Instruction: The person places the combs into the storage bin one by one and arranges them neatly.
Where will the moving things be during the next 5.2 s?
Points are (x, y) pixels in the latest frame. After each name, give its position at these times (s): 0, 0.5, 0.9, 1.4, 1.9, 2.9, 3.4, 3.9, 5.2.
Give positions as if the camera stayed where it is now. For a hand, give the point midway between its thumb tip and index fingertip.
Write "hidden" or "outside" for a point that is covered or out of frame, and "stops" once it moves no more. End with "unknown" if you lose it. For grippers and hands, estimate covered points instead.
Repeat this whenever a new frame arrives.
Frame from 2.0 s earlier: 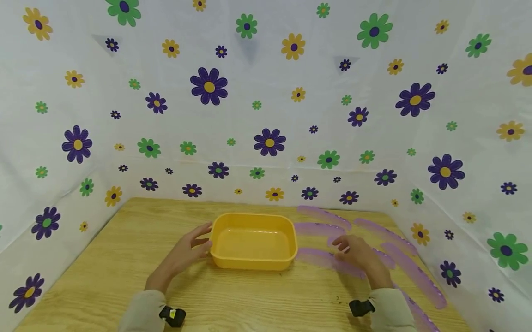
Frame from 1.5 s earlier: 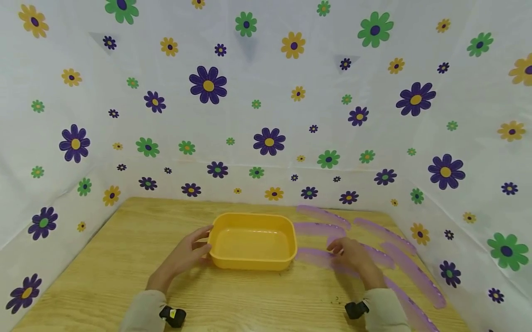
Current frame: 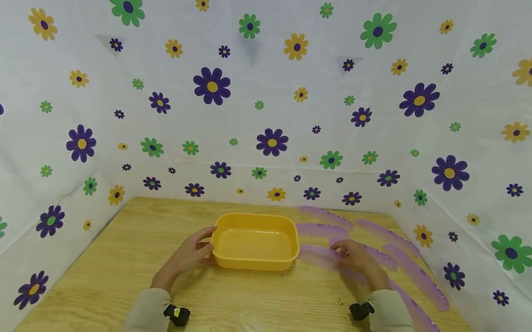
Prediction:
translucent purple comb: (333, 257) (334, 253) (336, 247) (330, 236) (329, 232) (322, 224) (316, 225) (309, 224) (292, 227)
right hand: (331, 254) (332, 246) (335, 241) (333, 230) (332, 226) (324, 218) (318, 218) (310, 216) (294, 219)

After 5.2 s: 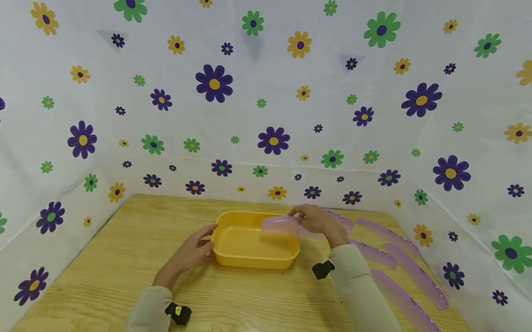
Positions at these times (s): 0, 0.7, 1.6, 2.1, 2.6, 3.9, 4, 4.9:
translucent purple comb: (293, 226) (284, 224) (272, 225) (264, 227) (261, 229) (256, 237) (256, 238) (253, 243)
right hand: (295, 218) (286, 216) (274, 216) (267, 217) (264, 220) (259, 229) (259, 230) (257, 236)

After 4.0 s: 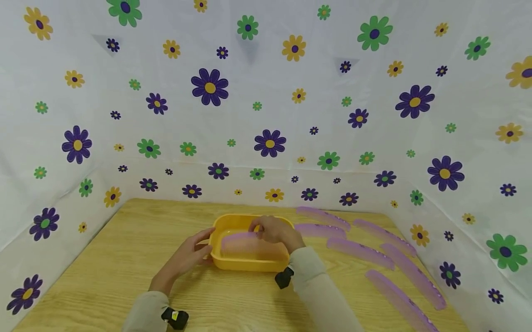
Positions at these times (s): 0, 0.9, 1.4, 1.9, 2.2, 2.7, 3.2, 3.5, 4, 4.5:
translucent purple comb: (254, 241) (251, 246) (251, 248) (251, 250) stops
right hand: (256, 233) (254, 238) stops

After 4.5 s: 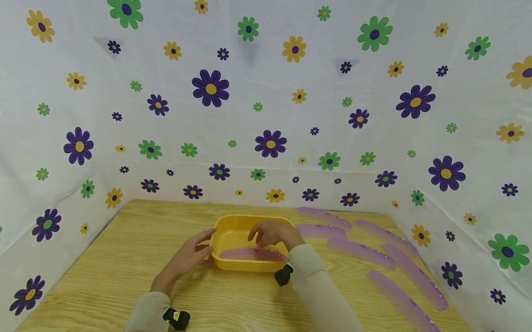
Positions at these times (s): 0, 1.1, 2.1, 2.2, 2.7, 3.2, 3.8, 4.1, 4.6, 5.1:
right hand: (255, 242) (283, 235) (328, 240) (335, 241) (364, 248) (380, 259) (384, 268) (381, 271) (380, 274) (378, 276)

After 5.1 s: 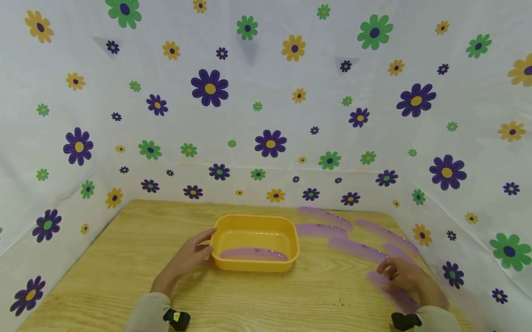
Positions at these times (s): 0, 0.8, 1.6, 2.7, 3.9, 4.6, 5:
translucent purple comb: (400, 297) (395, 285) (386, 280) (361, 255) (333, 241) (325, 237) (320, 236)
right hand: (379, 276) (372, 261) (363, 255) (338, 236) (317, 227) (308, 224) (303, 224)

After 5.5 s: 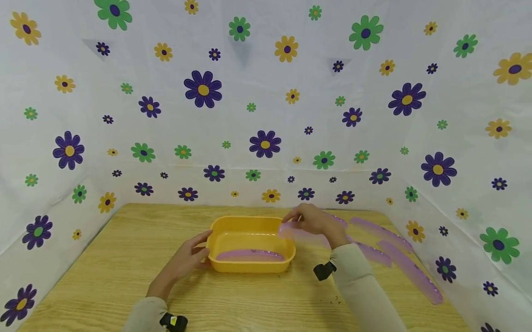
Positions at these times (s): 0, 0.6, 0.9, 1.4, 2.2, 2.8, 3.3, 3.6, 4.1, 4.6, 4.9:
translucent purple comb: (304, 232) (291, 230) (283, 229) (269, 230) (255, 233) (252, 233) (253, 232) (251, 231) (248, 234) stops
right hand: (288, 222) (275, 220) (267, 220) (254, 220) (240, 223) (238, 224) (238, 223) (236, 222) (236, 223) (235, 226) (233, 227)

